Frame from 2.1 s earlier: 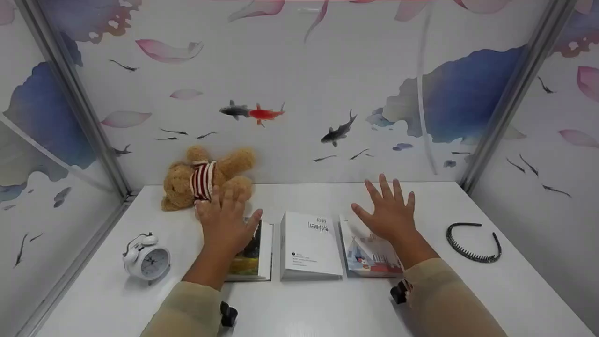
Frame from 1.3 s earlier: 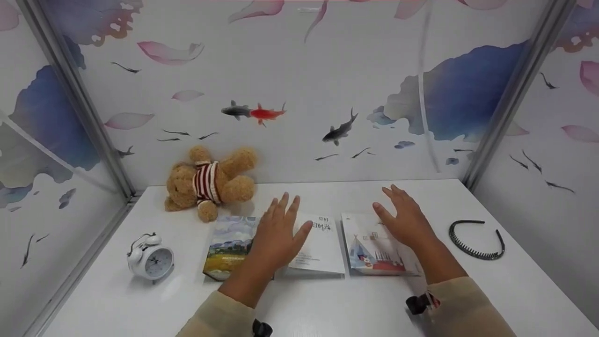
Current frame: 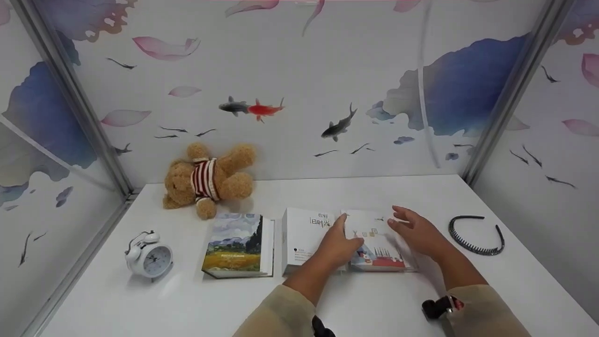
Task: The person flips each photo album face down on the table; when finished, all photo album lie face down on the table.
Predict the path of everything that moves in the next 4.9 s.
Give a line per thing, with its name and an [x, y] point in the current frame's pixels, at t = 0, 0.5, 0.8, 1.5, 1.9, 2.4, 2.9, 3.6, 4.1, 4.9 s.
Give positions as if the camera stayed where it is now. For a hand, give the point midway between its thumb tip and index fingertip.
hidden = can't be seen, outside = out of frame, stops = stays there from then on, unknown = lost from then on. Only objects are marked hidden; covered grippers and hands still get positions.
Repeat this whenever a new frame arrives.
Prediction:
light blue cartoon photo album: [377, 242] [378, 239] [379, 238] [376, 230] [377, 228] [384, 225] [391, 222] [389, 229] [391, 233] [390, 239]
left hand: [357, 225] [359, 232] [360, 230] [367, 212] [377, 207] [386, 205] [388, 218] [392, 231] [393, 245] [390, 250]
right hand: [393, 215] [386, 236] [387, 235] [379, 222] [378, 209] [387, 198] [402, 196] [407, 206] [408, 217] [409, 229]

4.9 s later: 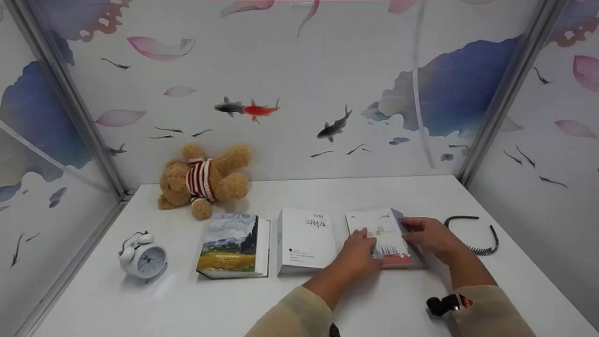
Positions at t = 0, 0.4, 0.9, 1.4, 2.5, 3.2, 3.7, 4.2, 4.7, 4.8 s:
white photo album: [307, 242] [307, 242] [307, 242] [307, 242] [306, 241] [298, 237] [301, 237] [299, 232] [314, 231] [316, 231]
left hand: [385, 250] [367, 230] [313, 211] [283, 215] [290, 230] [287, 217] [288, 216] [293, 209] [302, 220] [303, 224]
right hand: [404, 229] [388, 216] [349, 208] [325, 209] [321, 224] [312, 224] [308, 216] [309, 211] [324, 208] [325, 207]

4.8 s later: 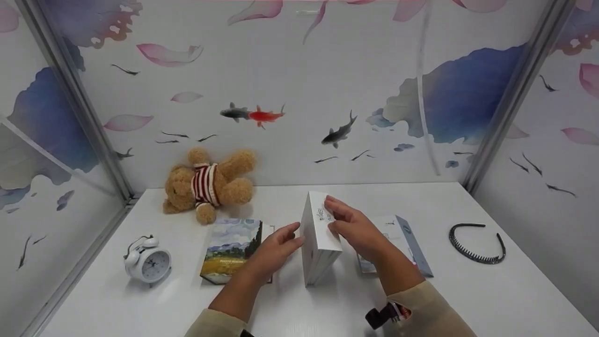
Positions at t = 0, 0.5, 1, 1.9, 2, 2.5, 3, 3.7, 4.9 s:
white photo album: [320, 237] [316, 239] [314, 241] [313, 246] stops
left hand: [307, 230] [313, 239] [314, 246] [314, 252] [315, 252] unknown
right hand: [329, 213] [330, 213] [332, 217] [335, 227] [335, 227] [337, 227] [324, 215] [264, 228] [257, 240]

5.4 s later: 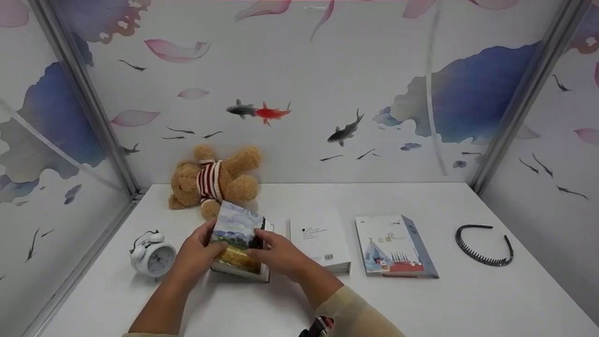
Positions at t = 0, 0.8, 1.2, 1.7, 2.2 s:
landscape painting photo album: [240, 242] [246, 236] [252, 236] [245, 242] [242, 246]
left hand: [228, 230] [249, 221] [248, 222] [247, 239] [247, 244]
right hand: [255, 239] [258, 213] [265, 214] [269, 226] [265, 239]

